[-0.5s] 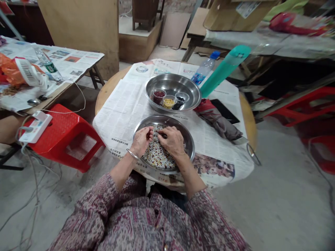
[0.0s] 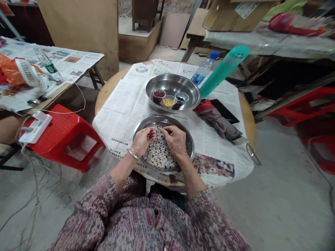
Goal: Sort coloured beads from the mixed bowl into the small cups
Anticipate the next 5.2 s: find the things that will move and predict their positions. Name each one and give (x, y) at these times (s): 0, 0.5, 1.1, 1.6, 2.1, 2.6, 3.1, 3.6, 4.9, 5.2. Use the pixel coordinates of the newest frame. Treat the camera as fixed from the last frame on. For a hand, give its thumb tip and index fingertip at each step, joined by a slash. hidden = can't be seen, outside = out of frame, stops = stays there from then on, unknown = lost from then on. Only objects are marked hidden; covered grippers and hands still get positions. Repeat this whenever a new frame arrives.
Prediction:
left hand: (151, 129)/(156, 129) (151, 130)/(154, 127) (154, 132)/(159, 130) (151, 130)/(156, 128) (153, 129)/(157, 128) (146, 125)/(147, 130) (147, 125)/(147, 130) (148, 123)/(148, 130) (148, 124)/(151, 129) (149, 124)/(153, 129)
right hand: (162, 129)/(161, 131) (163, 131)/(160, 131) (161, 129)/(159, 129) (160, 132)/(157, 132) (161, 129)/(158, 130) (158, 131)/(153, 129) (158, 129)/(154, 129) (156, 130)/(154, 131) (159, 127)/(157, 128) (159, 126)/(156, 124)

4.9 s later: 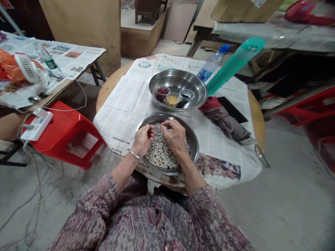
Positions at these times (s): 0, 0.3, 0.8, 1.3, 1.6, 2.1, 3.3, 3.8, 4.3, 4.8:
left hand: (151, 123)/(154, 128) (151, 123)/(156, 128) (151, 120)/(151, 129) (152, 124)/(156, 130) (152, 124)/(154, 131) (152, 125)/(156, 130) (156, 123)/(155, 131) (157, 123)/(156, 130) (160, 125)/(160, 131) (160, 125)/(163, 131)
right hand: (162, 126)/(160, 126) (162, 125)/(159, 123) (155, 131)/(152, 132) (164, 124)/(160, 122) (161, 128)/(157, 129) (166, 124)/(165, 124) (176, 132)/(172, 130) (176, 132)/(172, 132) (178, 130)/(173, 131) (174, 130)/(173, 132)

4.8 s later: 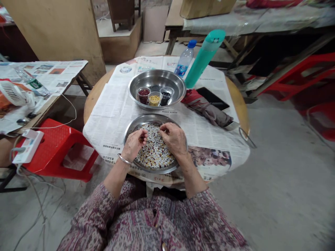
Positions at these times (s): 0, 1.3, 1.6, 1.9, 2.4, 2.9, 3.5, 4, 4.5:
handful of yellow beads: (141, 139) (145, 142) (146, 142) (145, 142) (144, 142) (145, 143) (149, 147) (147, 145) (146, 144)
left hand: (145, 128)/(148, 133) (149, 137)/(150, 134) (151, 133)/(155, 136) (150, 135)/(153, 136) (149, 136)/(152, 135) (149, 137)/(153, 136) (155, 136)/(160, 142) (152, 135)/(157, 140) (151, 135)/(155, 140)
right hand: (160, 130)/(159, 132) (160, 127)/(158, 128) (154, 132)/(150, 131) (166, 129)/(163, 128) (164, 140)/(162, 139) (162, 139)/(159, 139) (159, 141)/(156, 140) (159, 140)/(155, 139) (156, 141)/(157, 141)

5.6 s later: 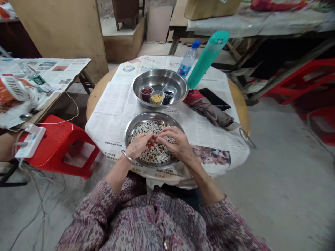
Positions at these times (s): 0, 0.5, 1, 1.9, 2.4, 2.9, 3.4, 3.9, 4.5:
left hand: (154, 132)/(159, 139) (152, 129)/(151, 137) (151, 129)/(151, 137) (152, 130)/(151, 138) (150, 130)/(155, 136) (152, 131)/(154, 139) (153, 132)/(154, 139) (153, 132)/(154, 139) (154, 134)/(159, 140)
right hand: (158, 138)/(157, 139) (165, 129)/(161, 128) (158, 131)/(156, 131) (157, 131)/(155, 131) (157, 128)/(155, 130) (165, 141)/(162, 140) (160, 141)/(159, 140) stops

